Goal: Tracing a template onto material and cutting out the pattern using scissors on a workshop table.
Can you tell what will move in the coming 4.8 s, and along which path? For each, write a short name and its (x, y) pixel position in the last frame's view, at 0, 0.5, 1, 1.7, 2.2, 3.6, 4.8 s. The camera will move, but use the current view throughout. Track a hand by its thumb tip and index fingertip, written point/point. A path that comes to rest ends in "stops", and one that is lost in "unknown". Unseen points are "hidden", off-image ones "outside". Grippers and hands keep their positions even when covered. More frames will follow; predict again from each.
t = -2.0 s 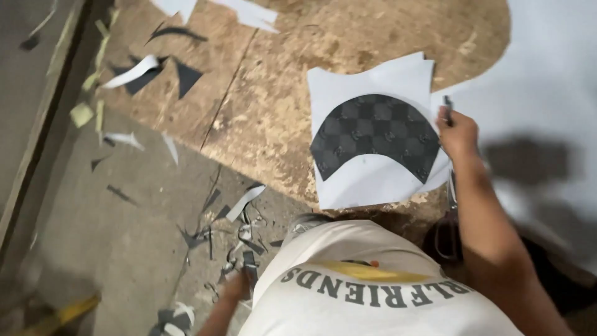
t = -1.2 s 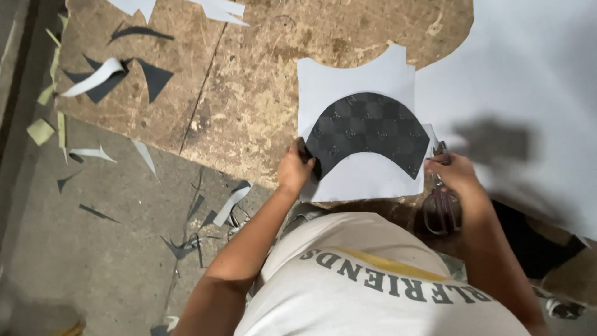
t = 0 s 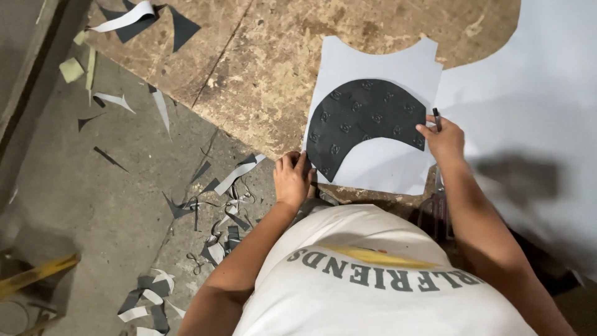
black pen: (437, 120) (439, 129) (441, 128) (441, 127) (445, 130) (362, 165) (452, 117)
left hand: (314, 172)/(305, 154) (311, 164)/(306, 152) (308, 162)/(306, 149) (312, 162)/(306, 149) (331, 164)/(334, 154) (330, 161)/(350, 141) (334, 150)/(355, 132)
right hand: (419, 127)/(428, 120) (424, 135)/(428, 126) (424, 135)/(428, 126) (424, 137)/(429, 134) (426, 137)/(431, 134) (354, 171)/(351, 165) (443, 116)/(438, 111)

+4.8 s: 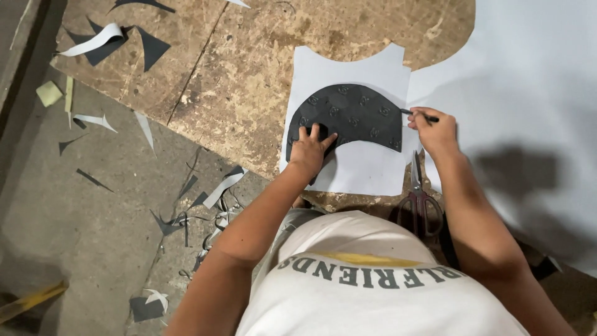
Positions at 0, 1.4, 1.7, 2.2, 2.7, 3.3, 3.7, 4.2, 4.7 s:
black curved checkered template: (345, 113) (364, 115) (359, 117) (353, 115) (340, 117) (495, 72) stops
black pen: (421, 116) (284, 143) (302, 99) (401, 94) (407, 94) (513, 119) stops
left hand: (313, 155)/(332, 136) (337, 173)/(333, 151) (341, 155)/(342, 139) (342, 154)/(339, 135) (312, 167)/(321, 139) (287, 178)/(273, 173) (287, 179)/(281, 173) (297, 181)/(290, 175) (298, 189)/(293, 180)
right hand: (413, 115)/(409, 110) (284, 146)/(283, 143) (299, 106)/(301, 105) (398, 93)/(400, 92) (380, 113)/(392, 108) (484, 141)/(509, 129) (467, 162)/(477, 153) (424, 185)/(432, 180) (423, 226)/(430, 198)

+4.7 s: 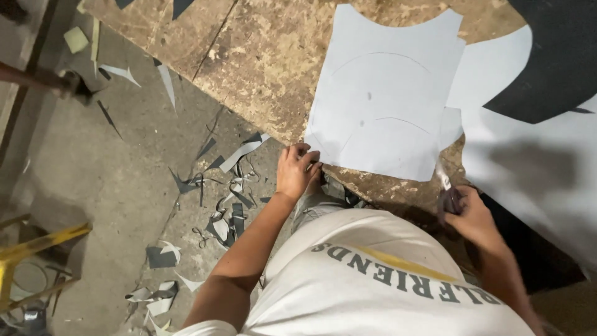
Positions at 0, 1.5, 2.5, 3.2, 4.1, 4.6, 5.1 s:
white sheet of material with dark underside: (384, 98) (378, 103) (374, 101) (373, 108) (357, 99) (360, 103) (364, 106)
scissors with maroon handles: (449, 191) (360, 184) (343, 172) (335, 160) (416, 191) (416, 173) (417, 168)
left hand: (319, 165)/(315, 155) (323, 161)/(322, 163) (320, 164)/(322, 165) (326, 183)/(319, 183) (391, 175)/(404, 145) (389, 164)/(400, 151) (391, 164)/(402, 157)
right hand: (446, 218)/(458, 190) (352, 192)/(358, 198) (332, 179)/(338, 182) (325, 168)/(331, 172) (415, 191)/(404, 204) (412, 173)/(400, 181) (411, 160)/(399, 174)

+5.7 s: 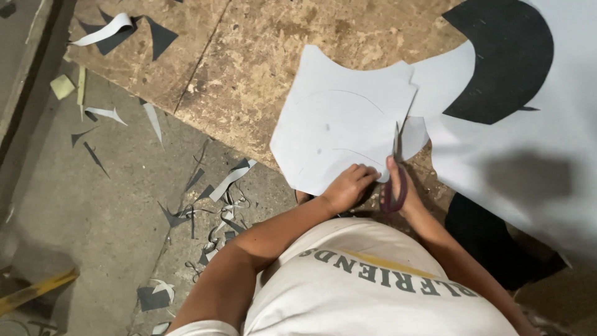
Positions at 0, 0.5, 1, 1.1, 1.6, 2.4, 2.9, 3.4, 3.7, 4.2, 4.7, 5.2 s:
white sheet of material with dark underside: (342, 126) (328, 118) (322, 114) (322, 113) (323, 114) (328, 124) (332, 131) (321, 134) (322, 133) (322, 137) (324, 139) (323, 143)
scissors with maroon handles: (395, 164) (396, 178) (376, 171) (376, 169) (375, 169) (379, 165) (390, 159) (381, 164) (381, 163) (386, 163) stops
left hand: (370, 180)/(377, 176) (336, 178)/(337, 174) (358, 160)/(355, 148) (361, 157)/(357, 153) (358, 158)/(356, 157) (357, 176)/(359, 170) (355, 191)/(358, 183) (368, 169)/(364, 146) (359, 179)/(365, 158) (357, 177)/(367, 162) (358, 182)/(369, 168) (352, 191)/(366, 179)
right hand: (387, 159)/(384, 172) (391, 173)/(388, 191) (371, 169)/(369, 179) (368, 166)/(367, 176) (366, 165)/(365, 179) (371, 161)/(369, 174) (380, 156)/(380, 170) (372, 159)/(372, 176) (374, 159)/(371, 174) (376, 163)/(377, 173) (375, 161)/(376, 170) (379, 161)/(379, 176)

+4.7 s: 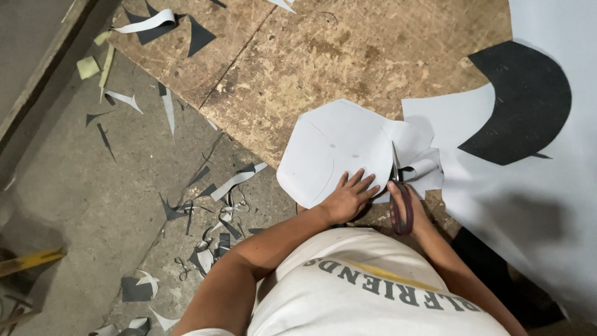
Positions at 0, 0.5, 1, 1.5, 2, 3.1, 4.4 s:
white sheet of material with dark underside: (340, 154) (337, 157) (337, 162) (339, 164) (342, 166) (338, 168) (371, 104)
scissors with maroon handles: (398, 184) (400, 188) (406, 188) (410, 176) (411, 164) (411, 144) (445, 222)
left hand: (367, 201)/(380, 188) (359, 209)/(375, 199) (356, 215)/(372, 207) (355, 221)/(371, 214) (356, 224)/(370, 218) (351, 215)/(359, 208) (335, 83)/(327, 86)
right hand: (388, 182)/(387, 192) (392, 183)/(389, 197) (398, 181)/(397, 194) (402, 174)/(401, 186) (403, 165)/(410, 179) (395, 139)/(400, 148) (438, 219)/(429, 237)

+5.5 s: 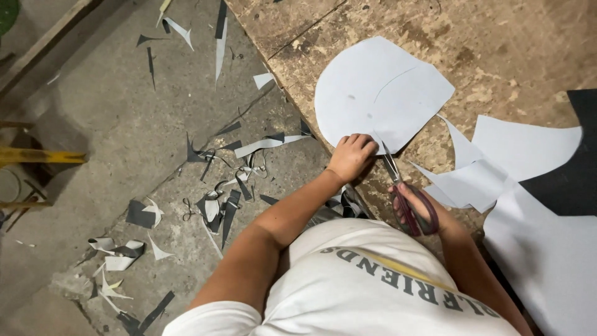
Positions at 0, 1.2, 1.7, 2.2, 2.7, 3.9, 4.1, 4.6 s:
white sheet of material with dark underside: (378, 95) (380, 110) (382, 120) (382, 129) (384, 134) (393, 142) (396, 144) (379, 138)
scissors with maroon handles: (400, 187) (396, 182) (394, 179) (393, 177) (394, 175) (400, 181) (404, 182) (409, 182)
left hand: (374, 157)/(374, 147) (373, 168)/(372, 169) (376, 176)/(378, 177) (382, 183)/(385, 184) (384, 190)/(389, 190) (366, 140)/(358, 130) (371, 141)/(358, 124) (370, 147)/(358, 126)
right hand: (395, 178)/(391, 205) (389, 183)/(390, 194) (386, 176)/(385, 190) (388, 172)/(383, 186) (391, 171)/(386, 185) (393, 173)/(384, 190) (401, 169)/(393, 194) (407, 172)/(394, 193)

